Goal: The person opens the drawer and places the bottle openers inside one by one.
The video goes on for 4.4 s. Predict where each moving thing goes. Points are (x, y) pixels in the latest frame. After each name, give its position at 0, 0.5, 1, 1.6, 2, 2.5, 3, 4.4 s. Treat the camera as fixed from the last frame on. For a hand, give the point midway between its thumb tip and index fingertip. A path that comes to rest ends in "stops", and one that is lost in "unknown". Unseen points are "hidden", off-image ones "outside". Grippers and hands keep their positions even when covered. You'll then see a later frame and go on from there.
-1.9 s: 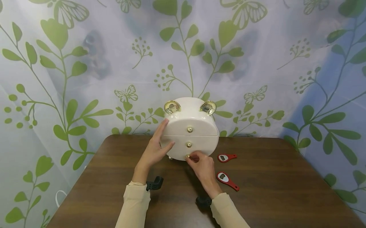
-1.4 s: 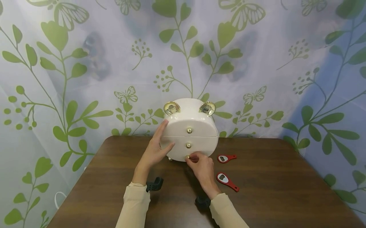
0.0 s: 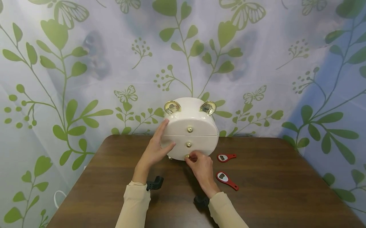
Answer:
white bottom drawer with gold knob: (185, 155) (186, 155) (186, 156) (187, 162) (188, 165) (188, 170) stops
right hand: (189, 158) (190, 159) (190, 161) (189, 168) (190, 171) (190, 177) (189, 178) (224, 146)

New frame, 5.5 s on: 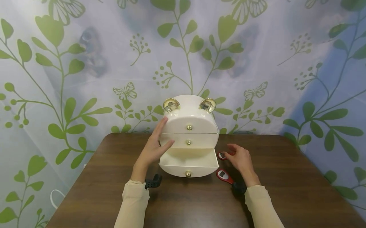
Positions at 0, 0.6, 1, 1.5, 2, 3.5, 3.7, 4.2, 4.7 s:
red and white bottle opener: (223, 155) (223, 155) (225, 156) (223, 157) (223, 159) (224, 145) (220, 147) (207, 152) (198, 157)
right hand: (229, 149) (228, 153) (227, 155) (223, 158) (223, 160) (223, 146) (219, 148) (205, 155) (197, 160)

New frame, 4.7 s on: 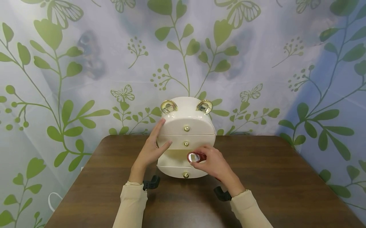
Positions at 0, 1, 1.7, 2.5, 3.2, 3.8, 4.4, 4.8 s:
red and white bottle opener: (196, 158) (182, 161) stops
red and white bottle opener: (223, 178) (223, 178) (223, 178) (223, 178) (224, 179) (221, 174) (221, 175) (222, 169)
right hand: (195, 161) (198, 159) (211, 158) (221, 160) (220, 171) (220, 175) (221, 176) (222, 171)

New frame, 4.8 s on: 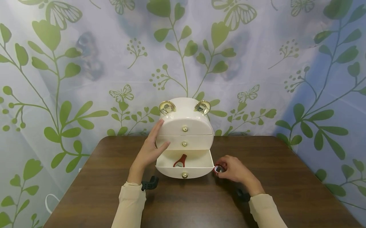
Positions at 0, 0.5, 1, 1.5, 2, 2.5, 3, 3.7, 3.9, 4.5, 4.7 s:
red and white bottle opener: (220, 168) (222, 162) (218, 157) (209, 154) (201, 153) (195, 156) (190, 160) (175, 159) stops
right hand: (220, 171) (222, 163) (217, 157) (210, 155) (202, 154) (196, 156) (193, 160) (193, 160) (192, 160) (190, 165) (190, 169)

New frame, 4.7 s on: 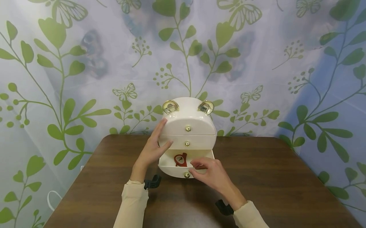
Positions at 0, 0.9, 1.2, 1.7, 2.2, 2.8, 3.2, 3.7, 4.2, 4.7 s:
white bottom drawer with gold knob: (187, 170) (187, 170) (187, 170) (187, 170) (187, 167) (186, 164) (186, 162) (185, 160) (185, 156) (185, 155)
right hand: (193, 169) (191, 177) (191, 176) (191, 176) (191, 173) (191, 170) (190, 167) (189, 165) (189, 160) (189, 158)

